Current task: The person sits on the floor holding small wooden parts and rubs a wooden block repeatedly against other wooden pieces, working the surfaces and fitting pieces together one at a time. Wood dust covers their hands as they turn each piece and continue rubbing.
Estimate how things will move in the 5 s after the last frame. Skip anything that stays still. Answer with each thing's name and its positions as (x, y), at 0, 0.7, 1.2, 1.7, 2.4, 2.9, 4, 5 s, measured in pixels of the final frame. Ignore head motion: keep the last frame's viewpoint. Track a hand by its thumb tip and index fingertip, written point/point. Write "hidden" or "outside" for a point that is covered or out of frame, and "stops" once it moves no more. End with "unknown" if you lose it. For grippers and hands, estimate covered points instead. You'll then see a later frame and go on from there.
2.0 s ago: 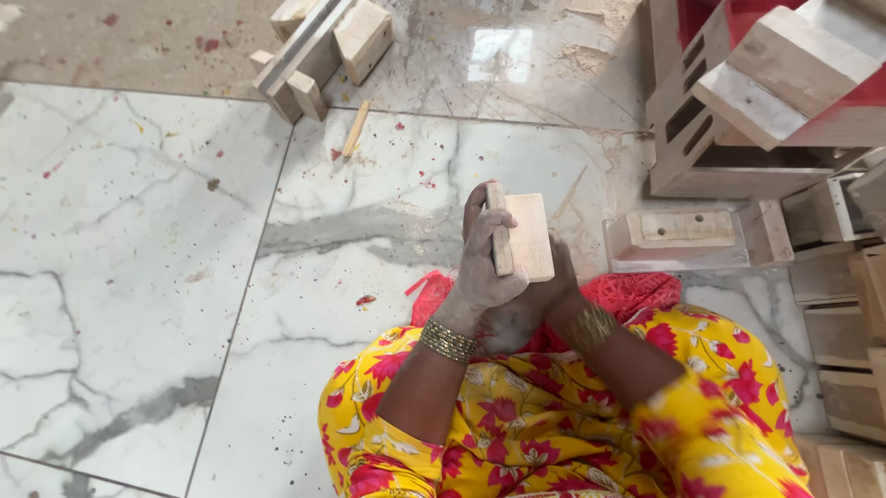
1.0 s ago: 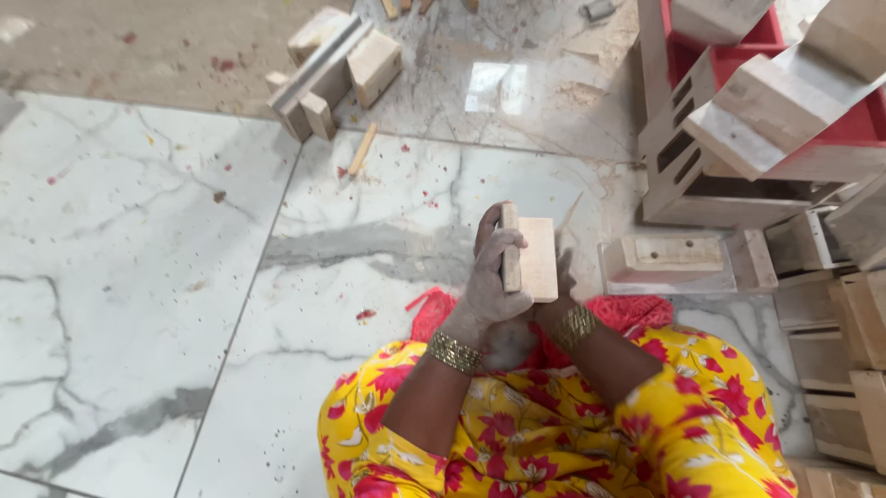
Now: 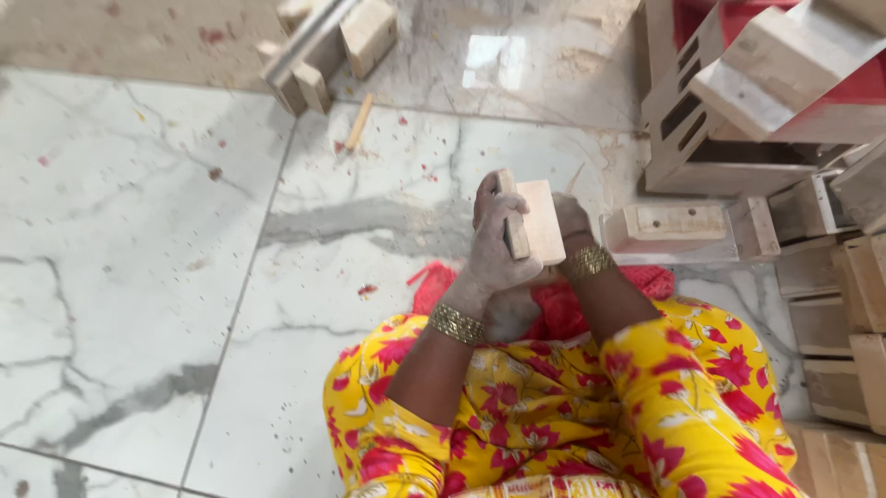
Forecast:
wooden board with two attached blocks: (534, 223) (531, 222) (526, 225) (518, 226) (514, 228) (521, 231) (486, 222) (515, 231)
dark gray sandpaper piece: hidden (566, 233) hidden hidden hidden hidden (501, 242) (587, 381)
left hand: (537, 252)/(523, 207) (531, 255)/(519, 206) (520, 255)/(514, 210) (510, 255)/(500, 211) (509, 259)/(497, 215) (512, 265)/(503, 216) (493, 275)/(459, 193) (510, 219)/(447, 168)
right hand: (519, 223)/(522, 212) (555, 245)/(566, 222) (503, 270)/(501, 245) (501, 284)/(500, 249) (508, 253)/(490, 244) (516, 242)/(493, 228) (510, 256)/(492, 245) (614, 404)/(593, 353)

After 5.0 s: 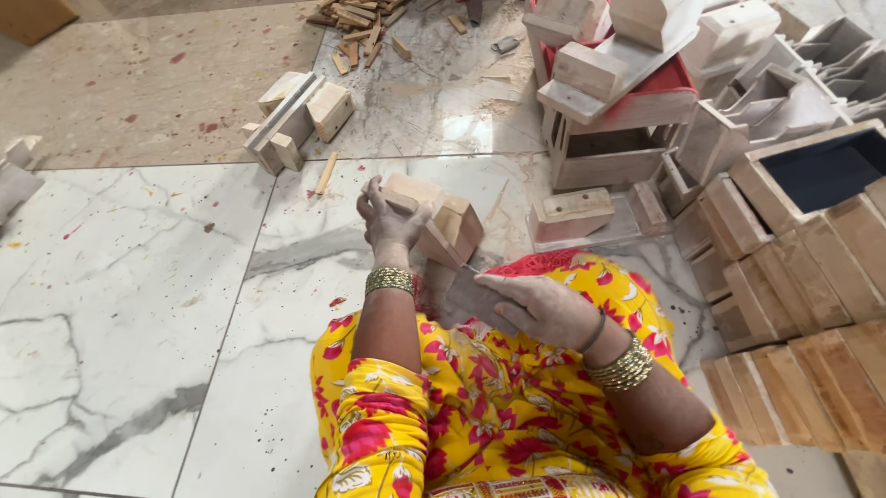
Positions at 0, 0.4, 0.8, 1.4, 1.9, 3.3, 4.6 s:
wooden board with two attached blocks: (436, 219) (401, 219) (392, 215) (383, 216) (392, 214) (385, 226) (400, 215)
dark gray sandpaper piece: (479, 297) (474, 281) (474, 238) (473, 211) (470, 227) (432, 230) (462, 221)
left hand: (429, 208)/(376, 176) (367, 196)/(317, 194) (352, 202)/(309, 199) (340, 203)/(303, 203) (356, 206)/(316, 198) (344, 220)/(316, 193) (390, 225)/(364, 187)
right hand: (501, 311)/(481, 276) (487, 295)/(484, 256) (477, 246)/(479, 218) (463, 227)/(472, 214) (456, 231)/(472, 227) (432, 239)/(428, 232) (466, 229)/(467, 213)

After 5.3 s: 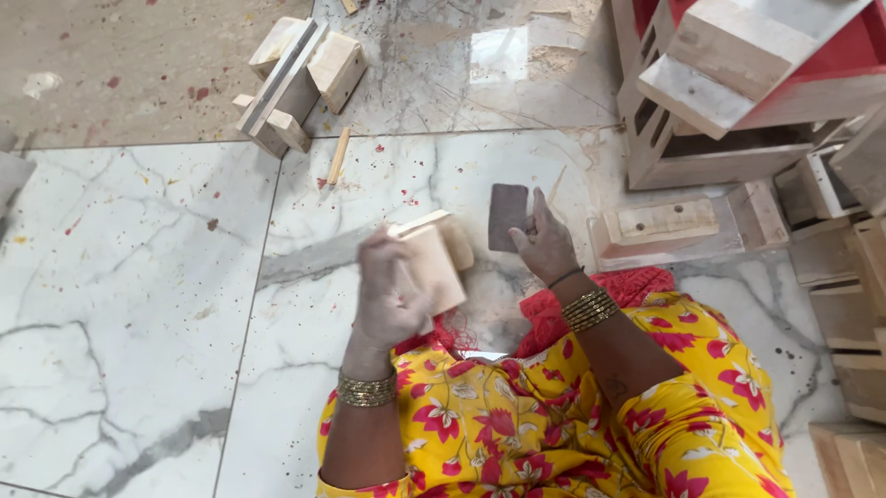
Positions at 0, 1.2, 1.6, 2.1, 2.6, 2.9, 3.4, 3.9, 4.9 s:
wooden board with two attached blocks: (431, 263) (419, 285) (418, 287) (419, 283) (419, 280) (423, 277) (419, 273) (416, 271) (422, 266)
dark gray sandpaper piece: (508, 217) (483, 263) (479, 266) (492, 254) (488, 255) (494, 247) (485, 243) (473, 251) (460, 271)
left hand: (431, 294)/(411, 257) (390, 284)/(369, 265) (384, 280)/(366, 266) (379, 277)/(362, 266) (382, 275)/(364, 264) (382, 272)/(365, 261) (384, 270)/(369, 259) (387, 265)/(371, 254) (391, 261)/(374, 250)
right hand: (511, 230)/(536, 184) (501, 240)/(494, 238) (498, 252)/(494, 253) (498, 253)/(495, 251) (493, 256)/(489, 256) (496, 249)/(492, 249) (487, 253)/(475, 235) (481, 246)/(465, 231) (461, 270)/(462, 255)

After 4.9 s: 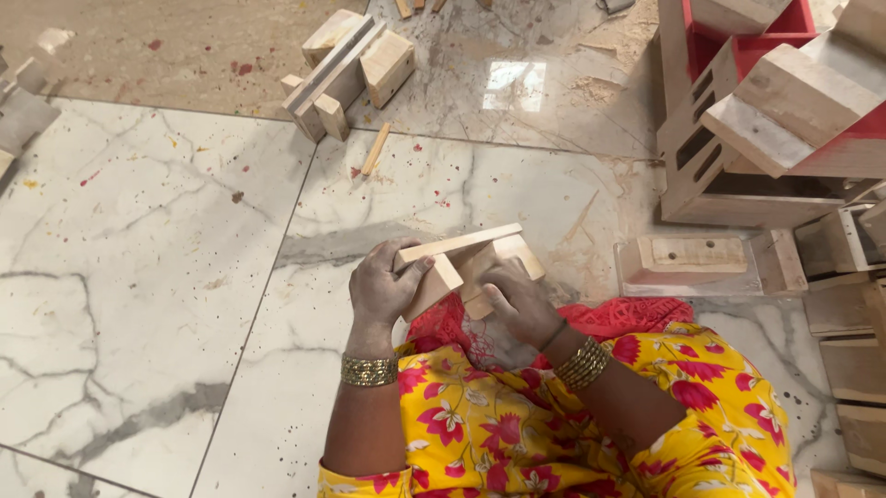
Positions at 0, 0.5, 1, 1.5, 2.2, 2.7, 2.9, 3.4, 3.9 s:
wooden board with two attached blocks: (464, 267) (470, 263) (472, 273) (491, 277) (497, 272) (480, 280) (477, 280) (448, 280) (429, 275)
dark gray sandpaper piece: (491, 279) (499, 269) (506, 258) (521, 264) (515, 263) (511, 263) (514, 261) (509, 277) (507, 286)
left hand: (434, 258)/(418, 245) (445, 254)/(426, 244) (455, 274)/(433, 247) (475, 282)/(456, 224) (480, 303)/(458, 227) (457, 298)/(436, 218) (449, 293)/(429, 223) (393, 285)/(377, 229) (357, 268)/(345, 223)
right hand: (493, 278)/(494, 264) (509, 262)/(509, 249) (507, 258)/(498, 236) (497, 284)/(498, 248) (503, 281)/(518, 241) (522, 254)/(500, 241) (518, 255)/(499, 238) (506, 268)/(497, 246) (503, 265)/(498, 246)

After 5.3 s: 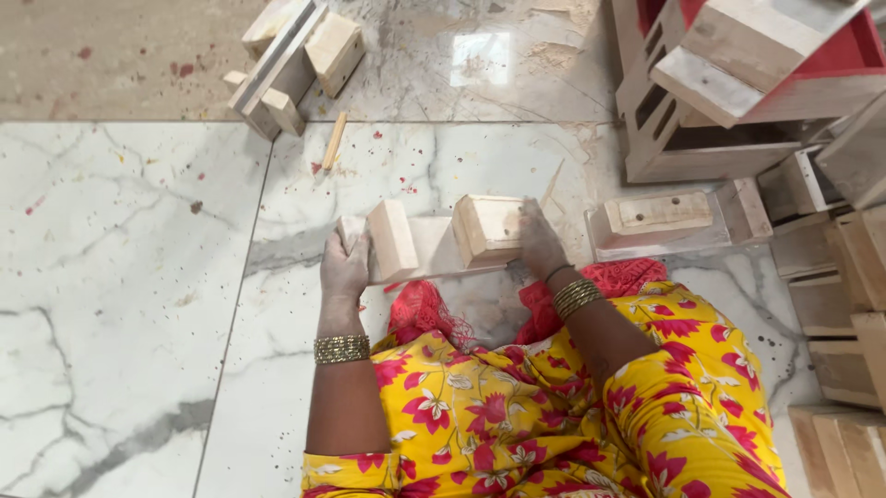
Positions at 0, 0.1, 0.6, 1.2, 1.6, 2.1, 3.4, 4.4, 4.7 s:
wooden board with two attached blocks: (432, 239) (432, 242) (431, 243) (440, 232) (448, 209) (433, 246) (432, 245) (426, 244) (421, 250)
dark gray sandpaper piece: (525, 221) (502, 219) (514, 215) (539, 211) (571, 212) (519, 238) (511, 236) (479, 234) (474, 239)
left hand: (367, 225)/(352, 216) (364, 226)/(349, 217) (367, 234)/(347, 232) (381, 226)/(361, 215) (334, 205)/(348, 214) (327, 208)/(340, 234) (323, 209)/(287, 227) (337, 211)/(297, 229) (321, 222)/(315, 255)
right hand: (510, 214)/(511, 191) (497, 230)/(495, 199) (497, 230)/(494, 204) (512, 206)/(515, 185) (557, 195)/(538, 174) (509, 236)/(503, 209) (486, 233)/(492, 212) (476, 246)/(479, 208) (479, 249)/(482, 212)

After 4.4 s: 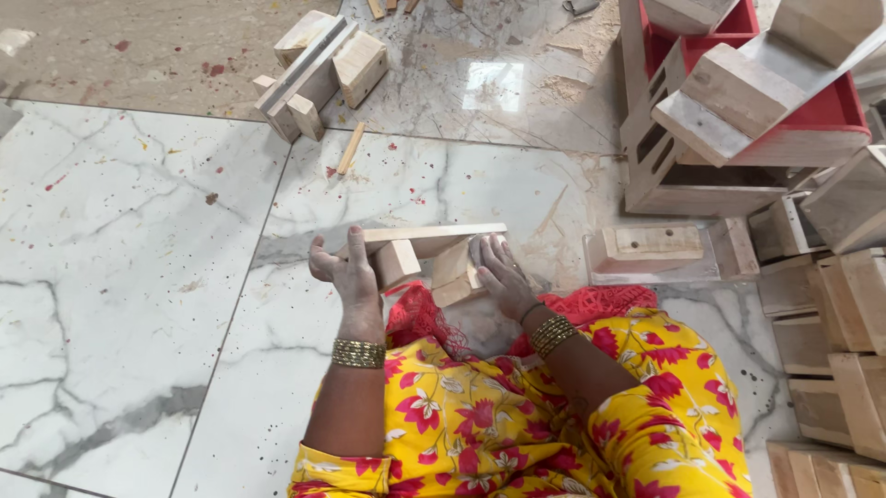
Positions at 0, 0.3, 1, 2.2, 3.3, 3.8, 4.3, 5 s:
dark gray sandpaper piece: (480, 252) (475, 256) (477, 263) (472, 278) (501, 264) (473, 278) (471, 276) (496, 265)
left hand: (349, 217)/(310, 231) (333, 226)/(322, 258) (387, 231)/(327, 244) (385, 230)/(328, 234) (386, 228)/(325, 228) stops
right hand: (476, 263)/(482, 227) (478, 266)/(485, 231) (478, 277)/(485, 248) (489, 303)/(480, 265) (498, 288)/(492, 257) (480, 308)/(481, 268) (480, 310)/(481, 268) (480, 302)/(475, 280)

